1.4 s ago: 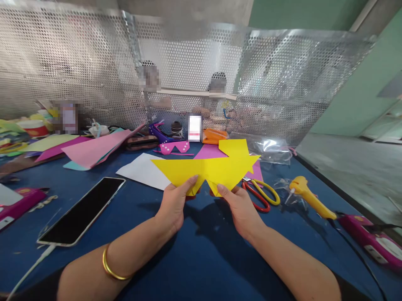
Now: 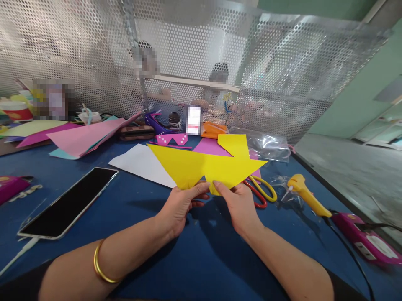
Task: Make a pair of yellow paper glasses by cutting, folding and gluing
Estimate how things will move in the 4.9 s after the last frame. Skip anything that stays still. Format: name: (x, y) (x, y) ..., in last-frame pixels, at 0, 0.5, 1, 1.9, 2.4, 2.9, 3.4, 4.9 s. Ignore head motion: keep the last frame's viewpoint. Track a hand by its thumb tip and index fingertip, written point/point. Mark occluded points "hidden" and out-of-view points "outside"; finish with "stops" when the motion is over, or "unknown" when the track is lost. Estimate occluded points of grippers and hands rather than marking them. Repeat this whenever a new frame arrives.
yellow folded paper glasses frame: (205, 166) (203, 170) (193, 160) (207, 164) (206, 164) (201, 162) (191, 158) (189, 156)
left hand: (212, 183)/(206, 182) (210, 185)/(204, 183) (202, 175)/(195, 172) (200, 173)/(197, 175) (198, 173)/(199, 173) (199, 171)/(197, 171) (191, 166)/(190, 165) (189, 165)/(189, 165)
right hand: (213, 180)/(211, 176) (210, 186)/(206, 181) (216, 183)/(211, 183) (213, 181)/(214, 179) (213, 182)/(213, 178) (213, 181)/(210, 179) (222, 175)/(220, 181) (214, 180)/(222, 188)

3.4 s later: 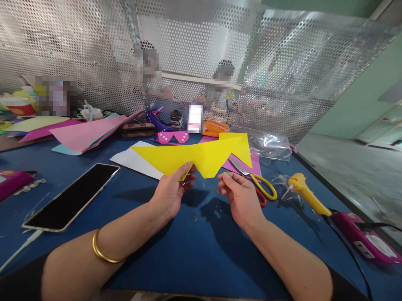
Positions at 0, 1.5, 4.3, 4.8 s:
right hand: (222, 172)/(221, 178) (215, 177)/(222, 185) (215, 175)/(214, 171) (215, 176)/(221, 194)

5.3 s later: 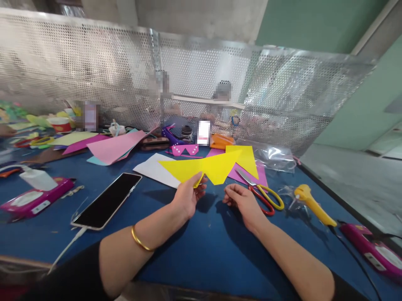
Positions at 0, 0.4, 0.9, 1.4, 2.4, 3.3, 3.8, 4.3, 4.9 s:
yellow folded paper glasses frame: (203, 166) (200, 167) (207, 170) (213, 173) (215, 177) (216, 175) (221, 177) (223, 174) (222, 170)
left hand: (200, 171)/(201, 172) (199, 174)/(200, 174) (207, 176)/(204, 177) (214, 179)/(209, 182) (225, 189)/(218, 195) (226, 189)/(218, 195) (228, 190)/(222, 193) (218, 182)/(213, 186) (215, 178)/(213, 185)
right hand: (223, 187)/(221, 183) (231, 182)/(230, 183) (231, 186)/(227, 194) (226, 191)/(229, 202) (227, 193)/(231, 208) (230, 191)/(231, 206) (229, 194)/(229, 191) (230, 191)/(232, 200) (234, 187)/(230, 197)

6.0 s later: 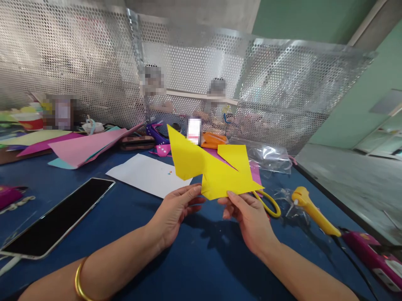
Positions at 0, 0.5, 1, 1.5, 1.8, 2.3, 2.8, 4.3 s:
yellow folded paper glasses frame: (206, 166) (197, 177) (185, 167) (201, 221) (197, 231) (201, 233) (204, 245) (205, 250)
left hand: (202, 185)/(201, 185) (196, 179)/(195, 185) (186, 168)/(183, 171) (196, 216)/(196, 216) (194, 216)/(198, 216) (187, 248)/(202, 227) (184, 261)/(201, 247) (195, 267)/(194, 269)
right hand: (226, 193)/(220, 202) (212, 211)/(201, 223) (225, 215)/(230, 228) (225, 206)/(209, 195) (222, 225)/(207, 211) (228, 240)/(213, 223) (226, 264)/(209, 243) (221, 275)/(213, 265)

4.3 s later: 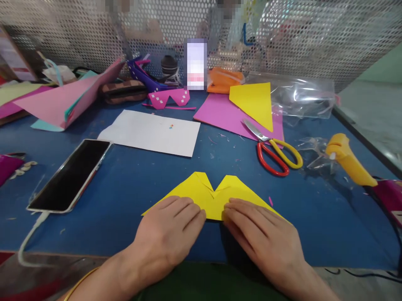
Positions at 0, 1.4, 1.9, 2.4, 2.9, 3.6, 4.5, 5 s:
left hand: (206, 218)/(204, 216) (199, 215)/(201, 216) (184, 210)/(191, 216) (169, 212)/(178, 212) (211, 218)/(214, 212) (220, 216)/(219, 218) (239, 220)/(236, 222) (238, 213)/(236, 222)
right hand: (231, 221)/(223, 212) (326, 203)/(332, 189) (313, 196)/(325, 181) (314, 207)/(336, 180) (256, 224)/(242, 213) (246, 219)/(237, 215) (257, 216)/(252, 220) (258, 217)/(253, 222)

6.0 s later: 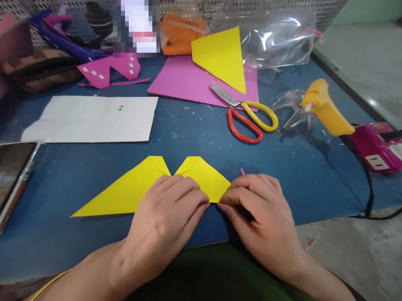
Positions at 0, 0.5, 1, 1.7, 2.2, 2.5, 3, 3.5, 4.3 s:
left hand: (207, 199)/(207, 205) (205, 193)/(202, 204) (205, 192)/(199, 203) (203, 191)/(193, 203) (170, 204)/(171, 207) (169, 210)/(170, 213) (162, 209)/(166, 210) (162, 201)/(163, 212) (163, 201)/(156, 216)
right hand: (225, 198)/(222, 204) (224, 196)/(223, 205) (225, 193)/(228, 204) (222, 198)/(218, 201) (212, 197)/(209, 206) (191, 204)/(190, 209) (186, 199)/(185, 206) (187, 199)/(189, 208) (189, 198)/(190, 206)

